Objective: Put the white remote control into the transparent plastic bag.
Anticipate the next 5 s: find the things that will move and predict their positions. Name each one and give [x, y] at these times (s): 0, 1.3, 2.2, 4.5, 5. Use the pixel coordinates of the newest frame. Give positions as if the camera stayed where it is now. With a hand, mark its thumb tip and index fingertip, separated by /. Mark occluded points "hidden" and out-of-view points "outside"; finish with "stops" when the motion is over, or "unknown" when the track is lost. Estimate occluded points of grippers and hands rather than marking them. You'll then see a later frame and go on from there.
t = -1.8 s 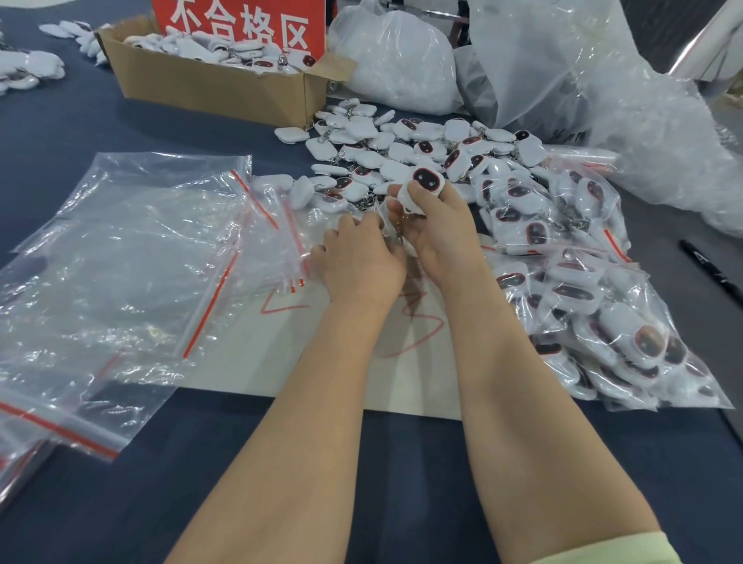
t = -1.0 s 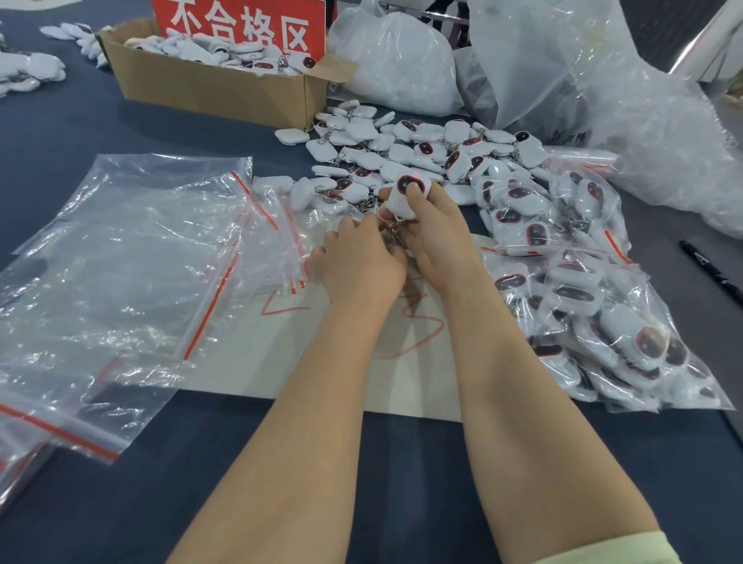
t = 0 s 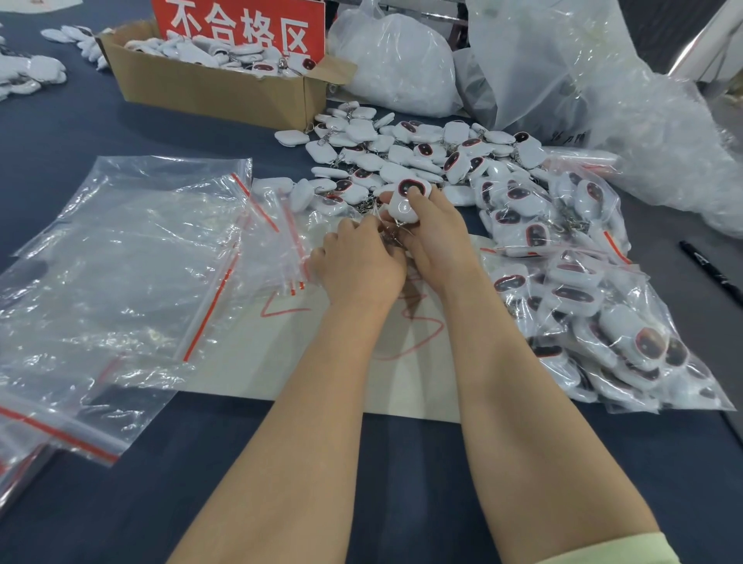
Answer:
transparent zip bag with red strip: [316, 235] [316, 235] [316, 234] [299, 259] [337, 280]
white remote control: [409, 199] [411, 205] [390, 183] hidden hidden
left hand: [384, 242]/[376, 226] [385, 243]/[375, 224] [385, 243]/[369, 225] [364, 231]/[346, 217] [281, 173]/[283, 147]
right hand: [405, 191]/[396, 189] [405, 194]/[398, 194] [376, 187]/[378, 174] [395, 190]/[375, 184] [313, 160]/[300, 148]

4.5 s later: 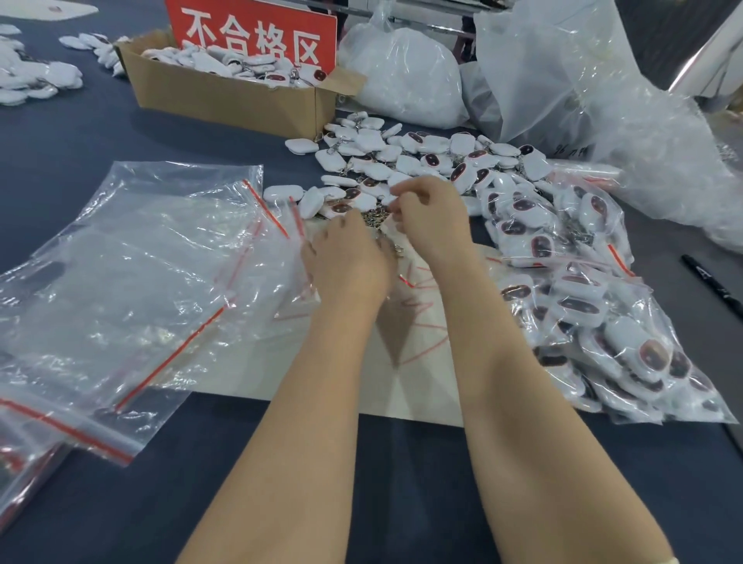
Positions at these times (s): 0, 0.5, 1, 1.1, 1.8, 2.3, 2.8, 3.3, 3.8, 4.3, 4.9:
transparent zip bag with red strip: [311, 265] [350, 287] [350, 287] [350, 287] [350, 287] [350, 287] [350, 287] [350, 287] [350, 287] [336, 258] [313, 247]
white remote control: hidden hidden hidden hidden hidden hidden [325, 297] [325, 297] [325, 297] [331, 278] [310, 280]
white remote control: hidden hidden hidden hidden hidden [400, 244] [399, 242] [431, 218] [414, 202] [422, 211] [430, 211]
left hand: [373, 239]/[355, 224] [295, 181]/[298, 156] [299, 194]/[300, 183] [314, 196]/[314, 184] [294, 196]/[294, 181] [352, 197]/[354, 197] [379, 243]/[373, 229] [401, 233]/[398, 212] [374, 203]/[373, 197] [399, 222]/[406, 220] [404, 264]/[370, 257]
right hand: [404, 200]/[385, 193] [324, 169]/[312, 156] [353, 211]/[342, 196] [381, 214]/[373, 199] [324, 213]/[318, 200] [423, 216]/[419, 206] [392, 237]/[395, 220] [457, 201]/[446, 221] [408, 204]/[411, 210] [410, 203]/[408, 209] [431, 205]/[421, 196]

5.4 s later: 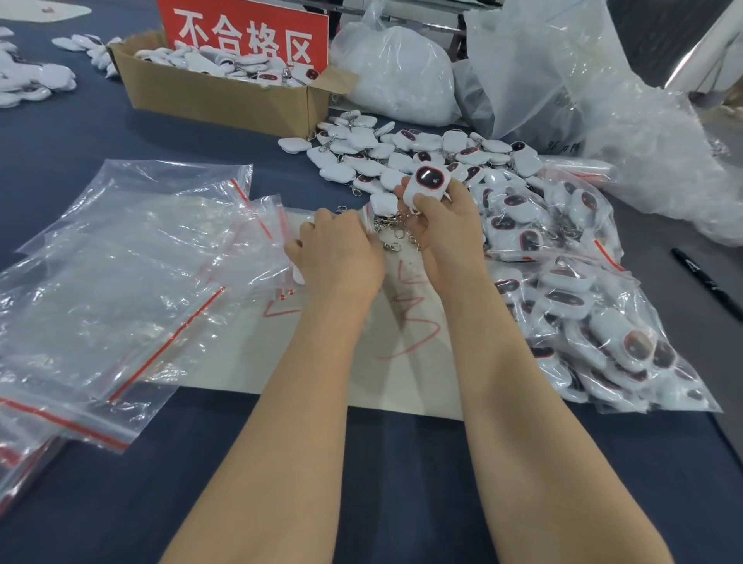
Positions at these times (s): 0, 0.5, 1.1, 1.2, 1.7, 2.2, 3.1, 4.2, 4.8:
transparent zip bag with red strip: [296, 238] [299, 241] [295, 232] [299, 226] [313, 225] [313, 226] [313, 228] [316, 228] [303, 231]
white remote control: [298, 272] hidden hidden hidden [311, 243] [312, 246] [311, 246] stops
white remote control: [426, 185] [409, 189] [380, 212] [381, 204] hidden hidden hidden hidden hidden
white remote control: hidden hidden hidden hidden hidden [429, 217] [419, 204] [422, 200] [379, 201]
left hand: [368, 226]/[358, 231] [370, 252]/[363, 250] [368, 200]/[361, 213] [381, 205]/[371, 215] [386, 233]/[376, 237] [390, 238]/[383, 248] [389, 239]/[383, 246] [385, 237]/[384, 247] [364, 214]/[372, 226]
right hand: [411, 199]/[416, 177] [396, 201]/[394, 177] [370, 223]/[375, 216] [380, 225]/[378, 230] [432, 229]/[435, 222] [431, 202]/[432, 211] [408, 200]/[408, 190] [410, 212]/[404, 189] [375, 203]/[396, 196]

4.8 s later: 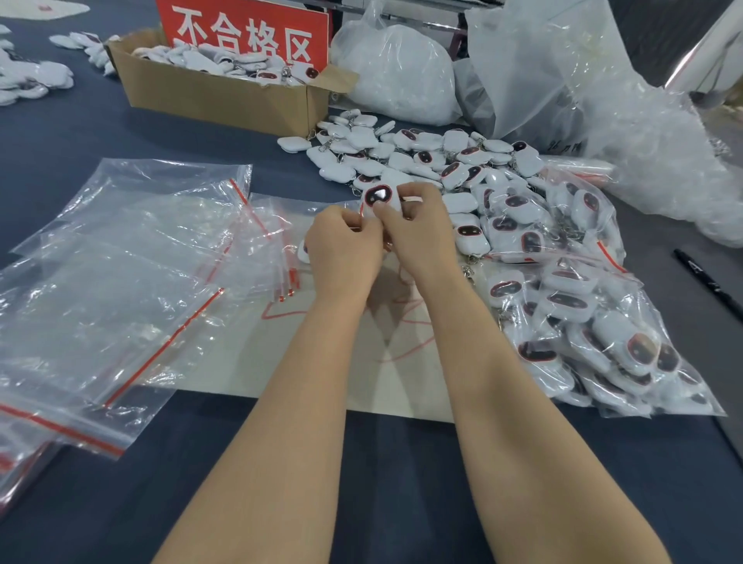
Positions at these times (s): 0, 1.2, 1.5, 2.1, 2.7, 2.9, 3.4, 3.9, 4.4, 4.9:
white remote control: [470, 237] [447, 212] [435, 218] [433, 218] [424, 202] [426, 175] hidden hidden hidden hidden
left hand: [364, 215]/[372, 227] [379, 220]/[378, 224] [379, 220]/[378, 225] [381, 220]/[378, 226] [379, 221]/[378, 225] [377, 219]/[378, 225] [367, 191]/[371, 194] [376, 212]/[377, 218] [376, 213]/[375, 216] [397, 228]/[390, 235]
right hand: [376, 203]/[396, 197] [415, 203]/[438, 202] [427, 202]/[427, 194] [433, 203]/[424, 203] [410, 217]/[406, 201] [406, 186]/[406, 172] [382, 197]/[385, 215] [426, 227]/[426, 209] [437, 200]/[449, 189] [435, 190]/[426, 193]

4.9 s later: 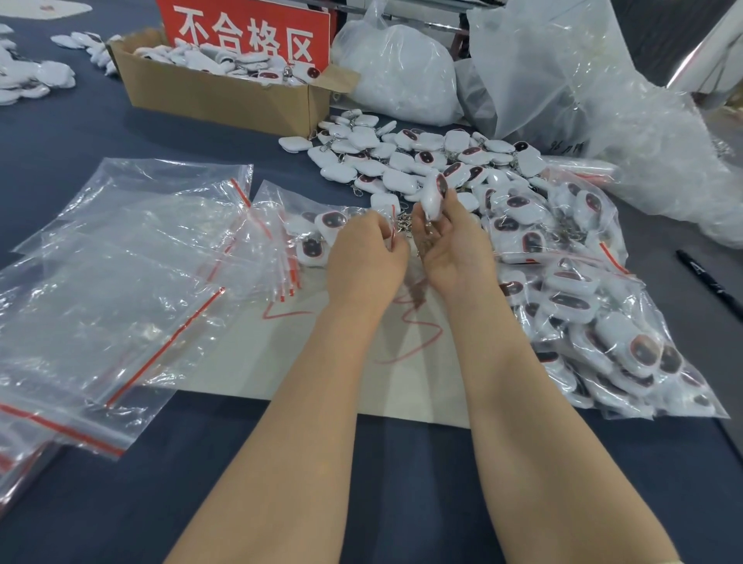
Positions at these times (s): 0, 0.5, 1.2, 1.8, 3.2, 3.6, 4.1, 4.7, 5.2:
white remote control: [433, 195] [431, 212] [438, 217] [430, 212] [432, 211] [422, 213] [415, 207] [423, 176] [442, 210]
left hand: [398, 228]/[391, 236] [400, 228]/[391, 235] [415, 252]/[402, 234] [410, 250]/[390, 225] [401, 248]/[387, 237] [404, 250]/[388, 239] [400, 246]/[392, 234] [393, 234]/[385, 232] [401, 250]/[391, 243]
right hand: [437, 190]/[428, 193] [421, 201]/[419, 201] [425, 205]/[424, 204] [425, 201]/[415, 200] [418, 202]/[414, 198] [421, 202]/[407, 198] [406, 223]/[395, 198] [410, 184]/[430, 170] [426, 209]/[448, 198]

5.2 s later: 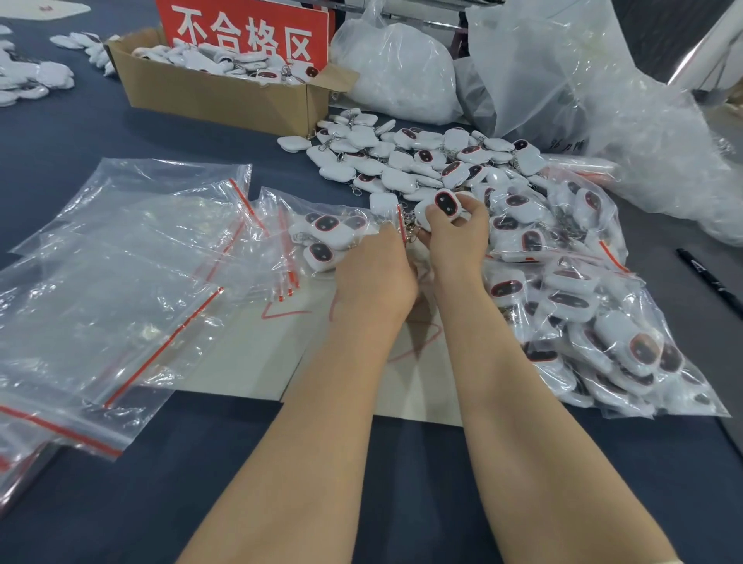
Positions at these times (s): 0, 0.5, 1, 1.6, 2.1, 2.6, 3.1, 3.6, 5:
transparent zip bag with red strip: [325, 233] [320, 235] [308, 238] [317, 242] [318, 241] [317, 241] [318, 242] [318, 241] [311, 241]
white remote control: [441, 209] [403, 205] hidden hidden hidden hidden hidden hidden hidden
white remote control: hidden hidden [465, 221] [463, 204] [462, 193] [456, 186] [445, 201] [429, 200] hidden
left hand: [400, 249]/[390, 242] [396, 229]/[384, 245] [393, 199]/[386, 214] [399, 237]/[385, 242] [399, 236]/[389, 243] [401, 235]/[387, 240] [401, 236]/[386, 240] [400, 234]/[387, 240] [388, 195]/[389, 201]
right hand: [425, 208]/[447, 197] [399, 203]/[421, 195] [395, 232]/[380, 237] [427, 232]/[448, 216] [453, 196]/[482, 179] [445, 191]/[451, 199] [437, 186]/[438, 190] [437, 189]/[423, 189] [376, 217]/[365, 208]

